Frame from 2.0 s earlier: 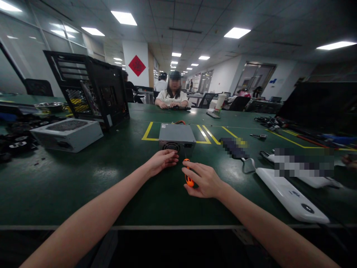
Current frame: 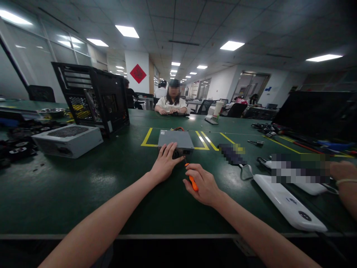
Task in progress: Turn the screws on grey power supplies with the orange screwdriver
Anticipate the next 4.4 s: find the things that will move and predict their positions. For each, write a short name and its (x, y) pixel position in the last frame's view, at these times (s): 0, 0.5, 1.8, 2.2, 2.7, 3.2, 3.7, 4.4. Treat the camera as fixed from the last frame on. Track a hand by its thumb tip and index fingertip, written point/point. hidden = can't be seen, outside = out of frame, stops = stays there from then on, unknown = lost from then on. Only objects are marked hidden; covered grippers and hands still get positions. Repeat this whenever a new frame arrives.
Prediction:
orange and black screwdriver: (190, 176) (192, 174) (191, 169) (193, 166) (193, 170) (194, 166) stops
right hand: (186, 181)/(185, 177) (185, 182)/(188, 180) (191, 176)/(185, 176) (193, 175)/(188, 172) (193, 176)/(188, 173) (194, 173)/(190, 170) (195, 174)/(188, 172) (195, 174)/(190, 168)

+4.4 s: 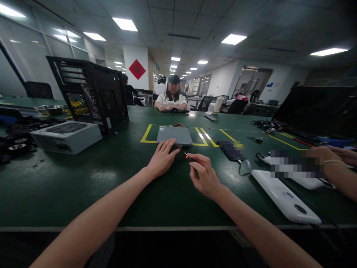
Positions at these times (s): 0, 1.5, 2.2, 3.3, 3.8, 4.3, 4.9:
orange and black screwdriver: (191, 160) (193, 162) (195, 165) (193, 170) (199, 171) (196, 173) (192, 171)
left hand: (173, 156)/(180, 150) (173, 156)/(181, 150) (173, 157)/(180, 150) (172, 154)/(181, 150) (169, 158)/(173, 156) (169, 164)/(173, 163) (170, 157)/(173, 157)
right hand: (193, 169)/(188, 164) (191, 166)/(191, 160) (191, 170)/(192, 164) (191, 174)/(188, 171) (195, 174)/(194, 173) (192, 174)/(190, 174) (189, 173)/(187, 173)

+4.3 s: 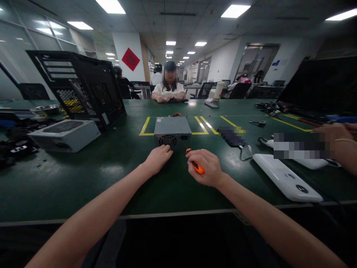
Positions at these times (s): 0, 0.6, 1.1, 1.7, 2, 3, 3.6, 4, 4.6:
orange and black screwdriver: (194, 161) (190, 159) (188, 170) (182, 173) (181, 171) (220, 150) (240, 143) (189, 166) (181, 174)
left hand: (169, 155)/(173, 153) (169, 147)/(171, 147) (171, 146)/(173, 143) (170, 146)/(171, 145) (170, 146)/(170, 145) (186, 155)/(189, 155) (208, 156)/(212, 161) (177, 150)/(178, 147) (175, 146)/(175, 145)
right hand: (190, 163)/(188, 163) (187, 162)/(185, 162) (184, 175)/(183, 175) (179, 182)/(178, 181) (178, 181)/(176, 179) (214, 148)/(213, 148) (234, 138)/(234, 138) (184, 176)/(185, 176) (175, 186)/(177, 186)

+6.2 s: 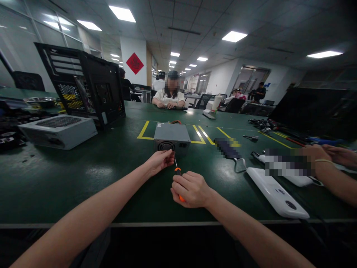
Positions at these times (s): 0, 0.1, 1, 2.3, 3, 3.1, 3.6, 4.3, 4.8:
orange and black screwdriver: (179, 179) (180, 176) (194, 171) (196, 167) (191, 174) (190, 173) (188, 176) (189, 170) (192, 166)
left hand: (172, 151)/(175, 153) (172, 152)/(175, 153) (173, 154)/(176, 153) (129, 105)/(140, 110) (171, 146)/(174, 135) (171, 146)/(174, 136) stops
right hand: (173, 188)/(175, 188) (174, 185)/(176, 186) (187, 173)/(187, 174) (190, 168)/(190, 165) (185, 173)/(184, 169) (184, 174)/(184, 170) (180, 177)/(182, 174) (181, 175)/(185, 174) (187, 169)/(189, 164)

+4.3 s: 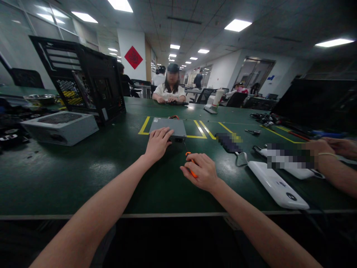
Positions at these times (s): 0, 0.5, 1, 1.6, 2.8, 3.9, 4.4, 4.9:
orange and black screwdriver: (191, 165) (193, 160) (194, 156) (191, 162) (191, 164) (193, 156) (194, 155) (192, 159)
left hand: (170, 142)/(174, 132) (170, 143)/(174, 132) (171, 145)/(174, 132) (173, 152)/(181, 145) (174, 152)/(184, 142) stops
right hand: (182, 169)/(186, 168) (189, 163)/(190, 158) (194, 161)/(190, 155) (187, 166)/(186, 161) (183, 168)/(188, 168) (190, 163)/(184, 160) (191, 163)/(186, 160) (191, 162)/(188, 158)

